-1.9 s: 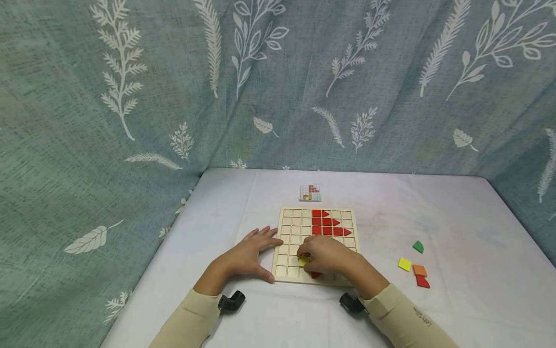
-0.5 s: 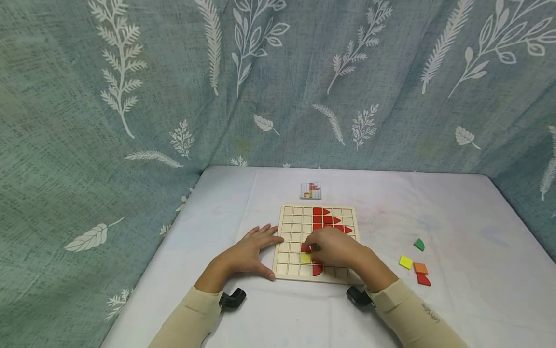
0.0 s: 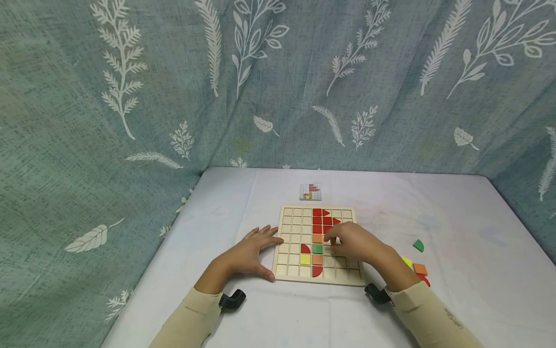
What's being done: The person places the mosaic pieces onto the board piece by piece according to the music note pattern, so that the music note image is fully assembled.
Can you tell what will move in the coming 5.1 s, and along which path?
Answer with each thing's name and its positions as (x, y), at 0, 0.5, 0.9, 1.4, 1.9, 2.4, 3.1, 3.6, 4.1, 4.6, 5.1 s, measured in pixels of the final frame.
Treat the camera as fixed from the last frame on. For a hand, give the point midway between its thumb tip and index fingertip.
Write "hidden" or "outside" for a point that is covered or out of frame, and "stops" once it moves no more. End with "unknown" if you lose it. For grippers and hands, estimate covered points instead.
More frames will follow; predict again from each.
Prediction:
yellow square tile: (407, 261) (407, 261) (407, 261) (407, 261) (404, 262) (405, 262) (381, 254) (356, 255) (336, 256) (320, 263) (308, 270)
right hand: (316, 246) (338, 244) (357, 241) (380, 248) (390, 260) (393, 266) (369, 257) (345, 256) (323, 258) (309, 265) (297, 271)

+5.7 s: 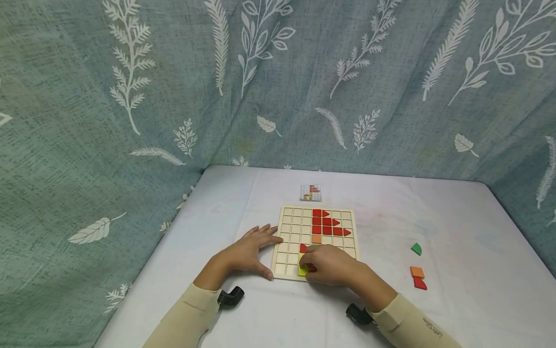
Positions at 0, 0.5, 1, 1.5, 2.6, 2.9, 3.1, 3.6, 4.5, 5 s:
orange square tile: (417, 272) (417, 272) (417, 272) (417, 272) hidden hidden hidden (417, 269) (413, 266) (409, 263)
right hand: (294, 271) (291, 273) (292, 273) (294, 273) (368, 255) (382, 258) (390, 261) (405, 268) (400, 269) (400, 275)

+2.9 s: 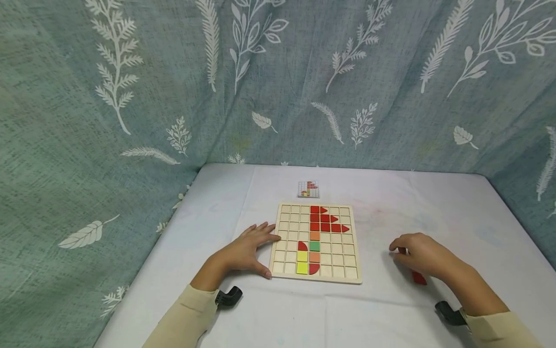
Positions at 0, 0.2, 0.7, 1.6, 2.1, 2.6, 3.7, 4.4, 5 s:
red quarter-circle tile: (419, 278) (419, 278) (419, 278) (419, 278) (417, 278) (417, 275) (417, 271) (354, 247) (328, 246)
right hand: (381, 255) (389, 257) (404, 264) (399, 265) (399, 272) (404, 277) (402, 273) (341, 251) (315, 251)

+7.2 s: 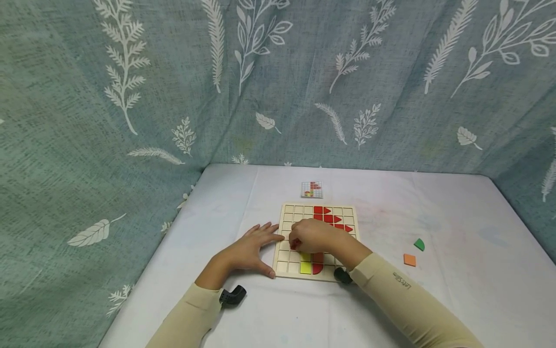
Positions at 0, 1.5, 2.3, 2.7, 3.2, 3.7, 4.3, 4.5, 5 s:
orange square tile: (409, 260) (409, 260) (409, 260) (409, 260) (409, 260) (409, 258) (401, 254) (391, 250) (366, 247)
right hand: (284, 248) (295, 251) (321, 243) (345, 244) (373, 251) (392, 260) (385, 257) (375, 253) (352, 250)

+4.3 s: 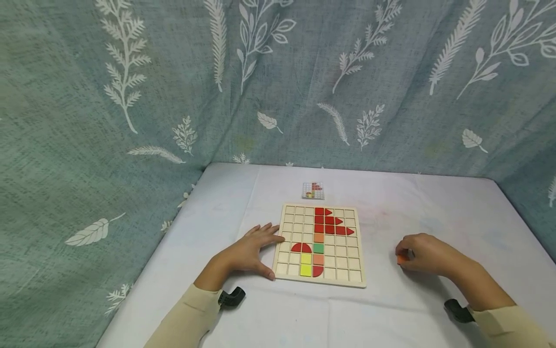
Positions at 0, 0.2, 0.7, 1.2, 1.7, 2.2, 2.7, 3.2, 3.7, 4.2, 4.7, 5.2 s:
orange square tile: (403, 258) (393, 255) (368, 251) (347, 250) (328, 250) (315, 252) (304, 252) (294, 256) stops
right hand: (386, 261) (376, 257) (353, 253) (332, 252) (314, 253) (301, 255) (289, 255) (278, 257) (279, 257) (281, 259) (281, 259) (301, 245)

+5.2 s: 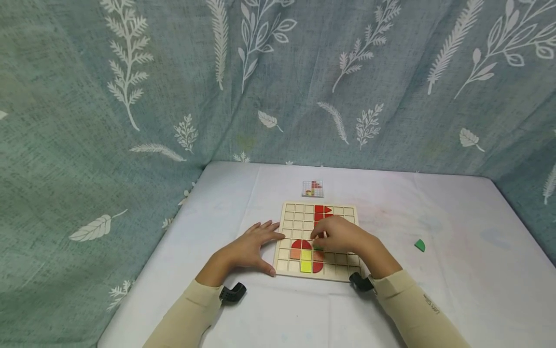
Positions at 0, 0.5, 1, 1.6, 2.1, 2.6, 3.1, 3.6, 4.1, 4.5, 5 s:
green quarter-circle tile: (420, 246) (420, 246) (419, 245) (419, 245) (405, 242) (403, 243) (403, 245) (397, 244) (379, 240) (358, 241) (337, 241)
right hand: (302, 242) (341, 240) (378, 239) (406, 244) (393, 245) (390, 246) (391, 247) (384, 245) (366, 242) (347, 243) (324, 244)

